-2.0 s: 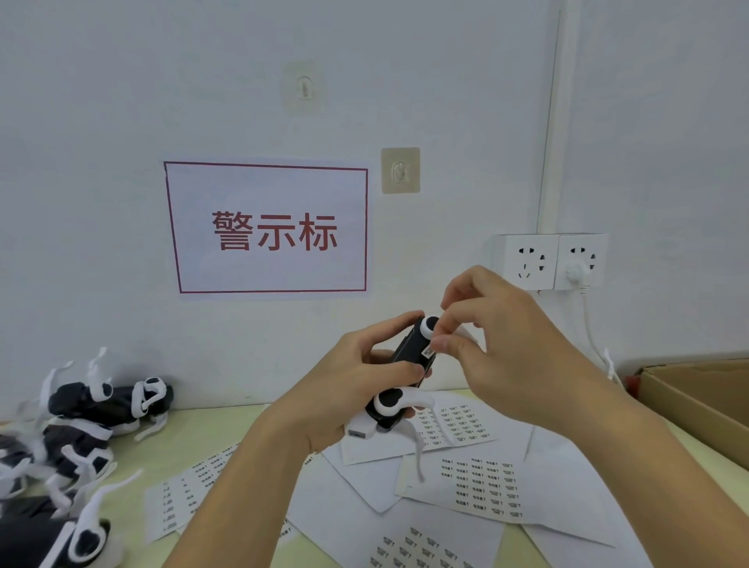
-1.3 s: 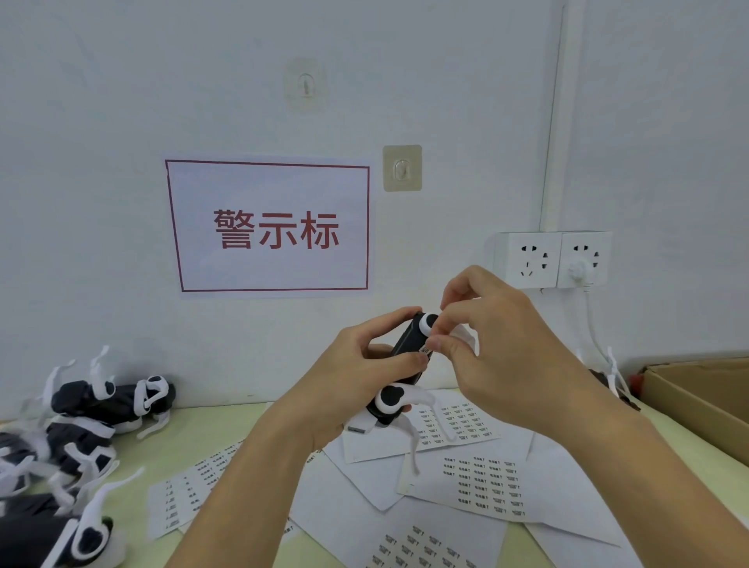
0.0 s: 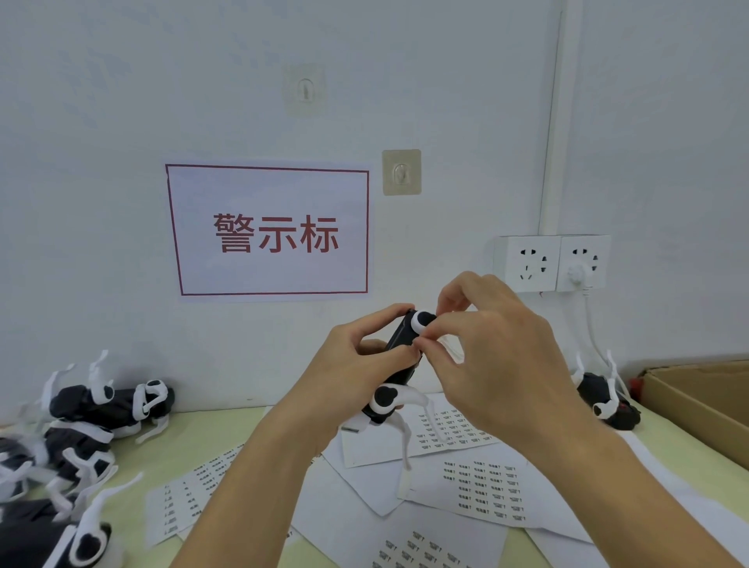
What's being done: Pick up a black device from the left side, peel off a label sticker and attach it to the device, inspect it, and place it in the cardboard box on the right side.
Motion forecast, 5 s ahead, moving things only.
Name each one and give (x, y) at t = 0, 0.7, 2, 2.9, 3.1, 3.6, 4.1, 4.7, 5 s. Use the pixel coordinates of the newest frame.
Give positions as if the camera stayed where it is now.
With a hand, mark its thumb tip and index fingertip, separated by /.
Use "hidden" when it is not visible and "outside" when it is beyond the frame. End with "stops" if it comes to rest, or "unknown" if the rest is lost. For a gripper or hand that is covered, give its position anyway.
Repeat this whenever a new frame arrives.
black robot dog toy with white legs: (399, 362) (401, 361) (403, 350) (403, 366) (408, 368) (415, 364) (413, 367) (403, 363) (409, 379)
small white label sticker: (417, 341) (419, 339) (420, 328) (421, 346) (423, 347) (426, 341) (427, 347) (425, 345) (433, 366)
left hand: (419, 346)/(423, 304) (424, 344)/(427, 299) (416, 338)/(422, 287) (417, 342)/(419, 305) (416, 343)/(421, 306) (417, 342)/(422, 300) (417, 345)/(424, 299) (423, 346)/(430, 294) (430, 361)/(444, 306)
right hand: (423, 346)/(430, 353) (423, 341)/(426, 342) (433, 324)/(435, 293) (426, 339)/(428, 303) (427, 341)/(430, 305) (427, 337)/(428, 299) (431, 352)/(425, 301) (428, 336)/(419, 301) (431, 326)/(410, 323)

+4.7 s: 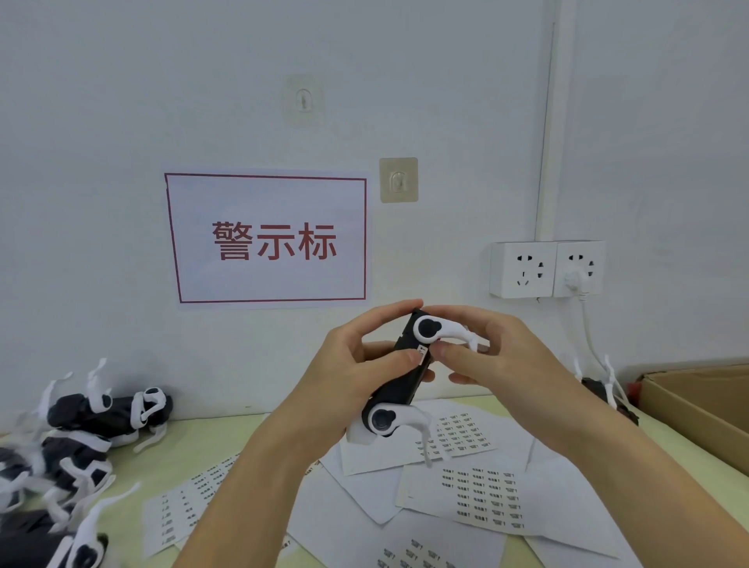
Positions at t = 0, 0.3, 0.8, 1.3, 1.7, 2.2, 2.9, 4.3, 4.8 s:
black robot dog toy with white legs: (400, 371) (406, 387) (427, 332) (404, 325) (396, 323) (402, 319) (426, 313) (422, 365) (424, 347)
small white label sticker: (421, 353) (430, 374) (448, 331) (426, 337) (411, 342) (422, 328) (451, 318) (444, 361) (446, 355)
left hand: (419, 354)/(427, 302) (427, 369)/(441, 314) (368, 321)/(378, 332) (351, 334)/(362, 306) (342, 335)/(350, 295) (342, 321)/(356, 298) (367, 310)/(379, 297) (434, 356)/(431, 354) (397, 311)/(371, 307)
right hand: (425, 344)/(415, 309) (427, 334)/(407, 331) (466, 298)/(460, 308) (444, 322)/(445, 297) (419, 344)/(433, 294) (446, 315)/(451, 277) (453, 312)/(458, 291) (451, 333)/(439, 335) (461, 351)/(453, 341)

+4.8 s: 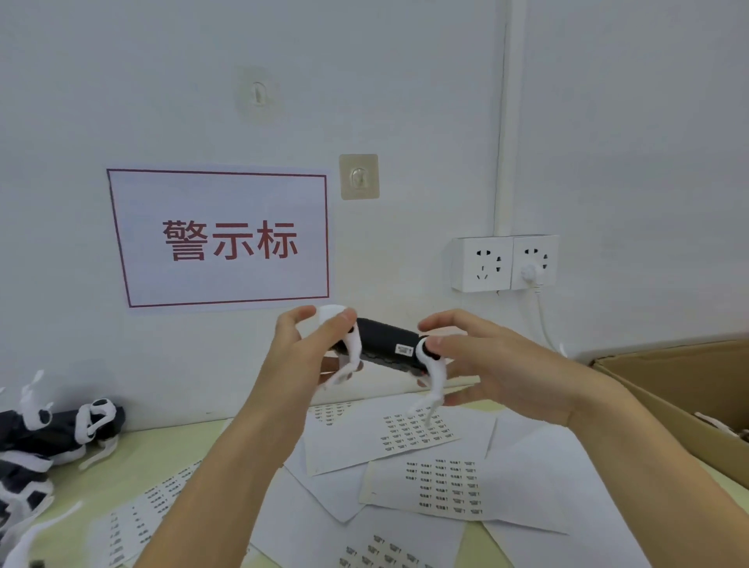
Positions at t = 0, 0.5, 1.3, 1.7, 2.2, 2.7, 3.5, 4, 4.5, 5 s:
black robot dog toy with white legs: (382, 343) (451, 349) (732, 286) outside outside outside outside hidden hidden hidden
left hand: (352, 308)/(330, 305) (375, 301)/(391, 322) (687, 476)/(659, 435) (700, 547)/(648, 550) outside/(654, 550) outside/(651, 539) (704, 538)/(657, 538) outside/(662, 546) (528, 389)/(541, 374) (380, 396)/(389, 400)
right hand: (416, 346)/(411, 336) (474, 359)/(460, 366) (707, 296)/(712, 304) outside outside outside outside outside (555, 428)/(531, 402) (405, 550)/(407, 529)

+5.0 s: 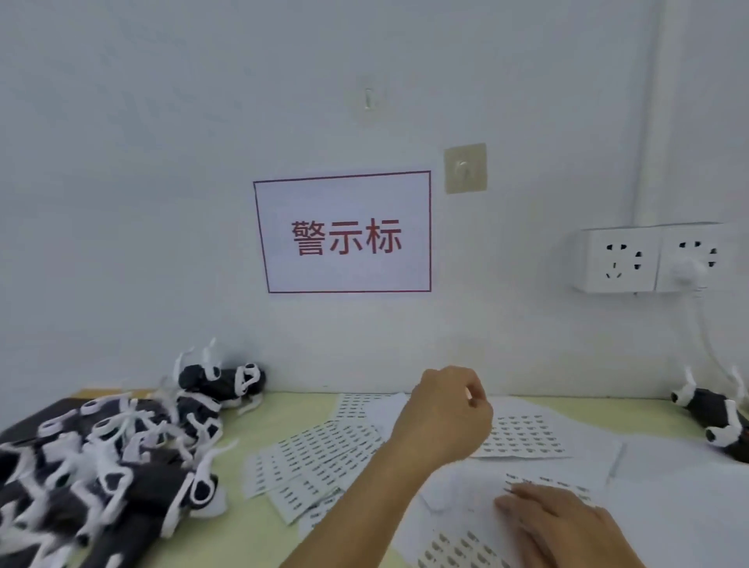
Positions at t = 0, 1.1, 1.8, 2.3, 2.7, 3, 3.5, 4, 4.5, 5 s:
black robot dog toy with white legs: (222, 382) (243, 386) (438, 444) (466, 450) (466, 450) (471, 454) (448, 436) (409, 419) (398, 421) (398, 421)
black robot dog toy with white legs: hidden hidden (356, 472) (331, 442) (302, 441) stops
white sheet of label stickers: (541, 487) (541, 487) (541, 487) (541, 487) (541, 487) (541, 487) (541, 487) (541, 487) (557, 514) (525, 509)
left hand: (477, 397)/(488, 403) (287, 371)/(278, 373) (461, 461)/(453, 427) (331, 450)/(354, 397) (416, 421)/(445, 363) (480, 429)/(512, 424) (435, 437)/(441, 423) (430, 425)/(413, 392) (612, 559)/(574, 488) (547, 472)/(538, 493)
right hand: (497, 556)/(500, 536) outside/(493, 548) outside/(487, 549) outside/(490, 544) (506, 550)/(480, 517) outside/(483, 535) (505, 523)/(481, 484) (543, 493)/(527, 440) (612, 498)/(606, 458) (601, 506)/(578, 512)

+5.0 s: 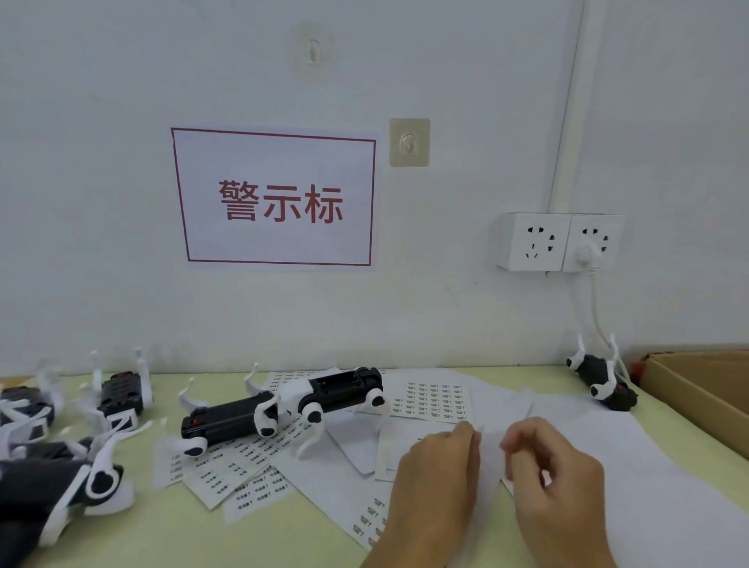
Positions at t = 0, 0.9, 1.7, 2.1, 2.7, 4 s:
white sheet of label stickers: (454, 464) (483, 435) stops
left hand: (475, 428)/(465, 448) (496, 437)/(485, 417) (486, 434)/(485, 425) (482, 435)/(487, 440) (474, 434)/(485, 446) (477, 440)/(484, 450)
right hand: (520, 452)/(502, 458) (492, 435)/(488, 453) (485, 439)/(481, 450) (481, 439)/(481, 454) (481, 446)/(481, 466) (480, 450)/(477, 465)

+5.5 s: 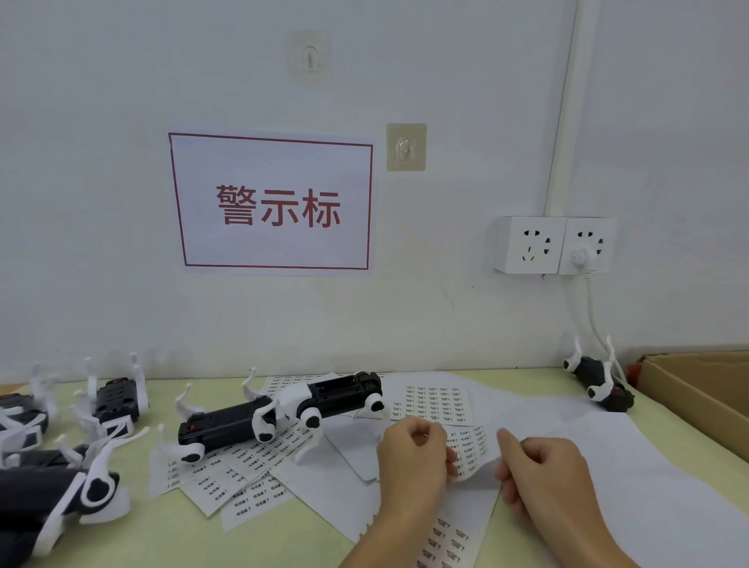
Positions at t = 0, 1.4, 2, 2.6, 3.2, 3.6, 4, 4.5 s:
small white label sticker: hidden (455, 434) (448, 420) (447, 419) (474, 435) (478, 436) (479, 436) (486, 436)
left hand: (431, 425)/(445, 437) (445, 426)/(456, 447) (432, 420)/(457, 436) (437, 419)/(452, 436) (474, 432)/(481, 449) (476, 431)/(487, 448) (476, 432)/(487, 449) (436, 424)/(454, 443)
right hand: (497, 431)/(498, 484) (472, 466)/(443, 433) (474, 471)/(439, 415) (472, 470)/(440, 413) (478, 437)/(474, 449) (481, 437)/(476, 447) (482, 442)/(480, 452) (489, 440)/(488, 452)

